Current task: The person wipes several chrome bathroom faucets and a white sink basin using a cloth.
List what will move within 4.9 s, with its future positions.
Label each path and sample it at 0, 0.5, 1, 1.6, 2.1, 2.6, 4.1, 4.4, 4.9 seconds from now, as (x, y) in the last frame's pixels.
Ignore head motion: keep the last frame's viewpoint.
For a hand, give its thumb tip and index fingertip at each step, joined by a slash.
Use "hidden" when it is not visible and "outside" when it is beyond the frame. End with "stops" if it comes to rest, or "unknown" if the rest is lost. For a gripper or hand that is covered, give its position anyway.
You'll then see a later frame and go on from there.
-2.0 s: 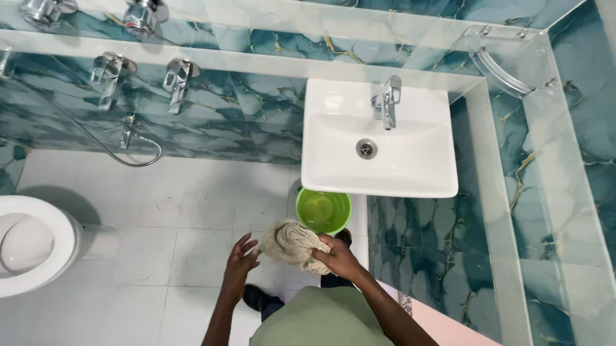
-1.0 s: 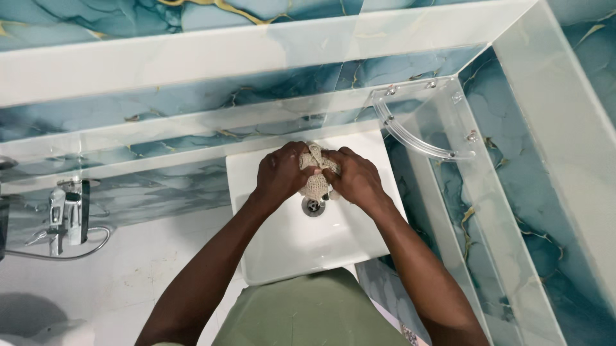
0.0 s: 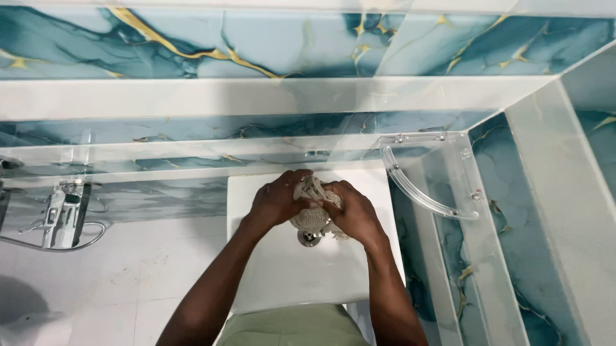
beige woven cloth: (312, 205) (317, 217) (317, 200) (295, 220) (290, 205) (298, 210) (302, 232) (304, 215) (302, 228)
left hand: (314, 204)/(307, 171) (304, 220)/(305, 196) (308, 188)/(309, 176) (288, 221)/(288, 201) (286, 205)/(280, 186) (291, 205)/(289, 189) (299, 230)/(292, 217) (301, 209)/(295, 198) (294, 224)/(295, 207)
right hand: (322, 204)/(324, 187) (316, 230)/(316, 203) (318, 194)/(318, 175) (307, 224)/(299, 199) (304, 213)/(294, 183) (306, 209)/(305, 187) (316, 237)/(309, 210) (314, 214)/(312, 191) (313, 226)/(313, 203)

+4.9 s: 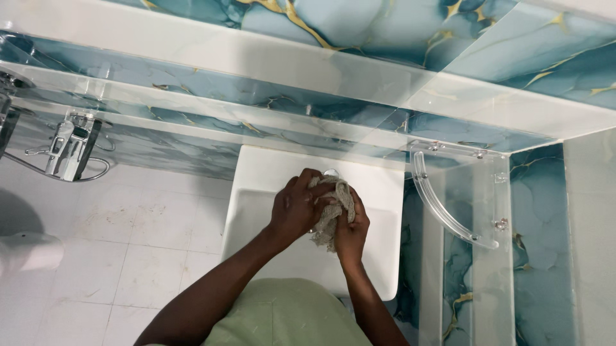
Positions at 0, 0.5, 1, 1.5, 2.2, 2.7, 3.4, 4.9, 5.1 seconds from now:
beige woven cloth: (333, 208) (322, 208) (324, 194) (333, 188) (329, 189) (319, 231) (320, 217) (320, 232) (321, 217)
left hand: (327, 202)/(332, 185) (317, 206)/(311, 188) (320, 192)/(314, 177) (330, 179)/(325, 161) (327, 184)/(322, 167) (313, 226)/(312, 207) (313, 211)/(310, 193) (315, 230)/(306, 207) (312, 217)/(308, 195)
right hand: (343, 207)/(347, 185) (334, 217)/(332, 187) (337, 205)/(332, 174) (341, 186)/(343, 163) (339, 193)/(342, 167) (330, 232)/(331, 208) (340, 217)/(341, 193) (335, 231)/(337, 217) (338, 217)/(341, 201)

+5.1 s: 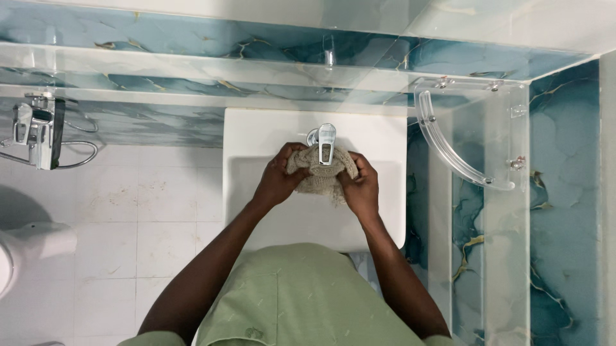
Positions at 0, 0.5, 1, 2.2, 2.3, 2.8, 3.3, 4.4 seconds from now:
beige woven cloth: (321, 172) (320, 179) (320, 186) (326, 190) (327, 197) (325, 173) (323, 176) (321, 186)
left hand: (311, 172)/(305, 151) (309, 179)/(306, 161) (308, 186)/(306, 168) (329, 189)/(310, 166) (331, 196)/(315, 171) (319, 170)/(310, 149) (316, 174)/(314, 158) (316, 184)/(311, 170)
right hand: (338, 170)/(340, 153) (336, 176)/(339, 158) (334, 183)/(338, 164) (341, 190)/(340, 169) (340, 199)/(340, 177) (343, 167)/(343, 148) (340, 176)/(343, 156) (339, 183)/(339, 165)

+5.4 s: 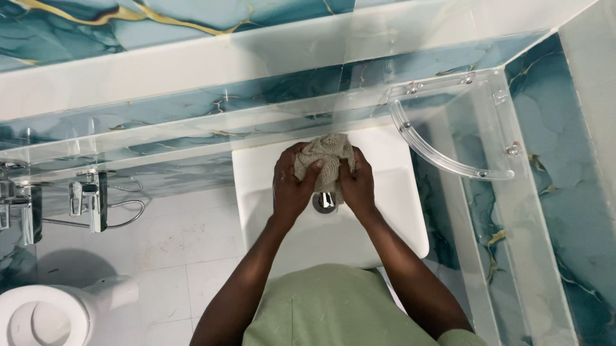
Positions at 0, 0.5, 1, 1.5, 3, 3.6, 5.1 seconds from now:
beige woven cloth: (324, 160) (324, 142) (323, 141) (319, 140) (331, 229) (336, 254) (238, 195)
left hand: (322, 159)/(308, 144) (303, 139)/(299, 153) (305, 140)/(303, 150) (300, 135)/(304, 140) (311, 229)/(307, 208) (314, 251)/(323, 223) (227, 202)/(218, 174)
right hand: (341, 158)/(337, 146) (335, 140)/(334, 134) (334, 141)/(331, 140) (332, 131)/(326, 133) (347, 228)/(342, 215) (351, 260)/(348, 242) (252, 208)/(253, 192)

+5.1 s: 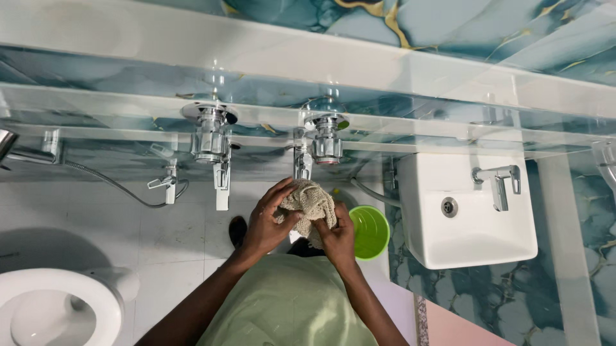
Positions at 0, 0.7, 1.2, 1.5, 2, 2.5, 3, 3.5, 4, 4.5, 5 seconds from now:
beige woven cloth: (308, 207) (307, 173) (307, 168) (307, 184) (297, 185) (299, 180) (298, 178) (299, 175) (298, 208) (296, 203) (294, 196)
left hand: (302, 214)/(295, 186) (296, 177)/(288, 159) (299, 161)/(294, 142) (297, 184)/(293, 164) (283, 185)/(282, 164) (284, 177)/(283, 155) (284, 168)/(283, 149) (286, 164)/(284, 144) (284, 213)/(285, 192) (284, 205)/(284, 185) (283, 195)/(282, 175)
right hand: (316, 220)/(319, 204) (312, 178)/(313, 166) (315, 163)/(316, 152) (313, 189)/(312, 175) (306, 190)/(306, 172) (307, 182)/(308, 165) (305, 174)/(306, 159) (306, 169)/(307, 155) (305, 217)/(304, 200) (306, 211)/(304, 190) (305, 197)/(303, 178)

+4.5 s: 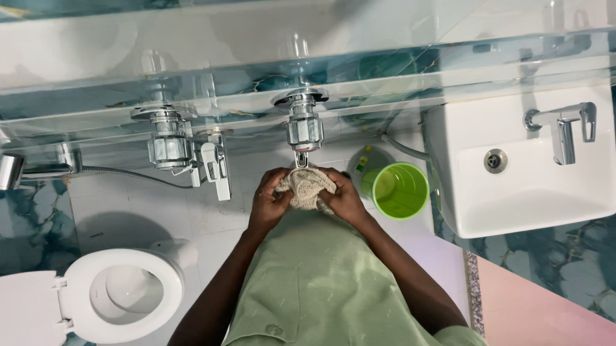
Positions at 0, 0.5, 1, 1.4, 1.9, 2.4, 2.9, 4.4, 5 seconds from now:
beige woven cloth: (306, 186) (304, 179) (302, 173) (307, 183) (306, 188) (304, 187) (308, 190) (303, 173) (312, 125)
left hand: (293, 190)/(290, 169) (292, 179)/(288, 158) (291, 171)/(287, 149) (294, 185)/(290, 163) (293, 192)/(288, 169) (291, 187)/(288, 165) (296, 197)/(290, 178) (282, 183)/(281, 161) (290, 134)/(277, 107)
right hand: (319, 193)/(314, 171) (317, 179)/(311, 158) (316, 169)/(309, 153) (318, 184)/(312, 163) (319, 192)/(313, 174) (318, 189)/(312, 170) (318, 199)/(313, 182) (322, 173)/(314, 153) (335, 139)/(334, 121)

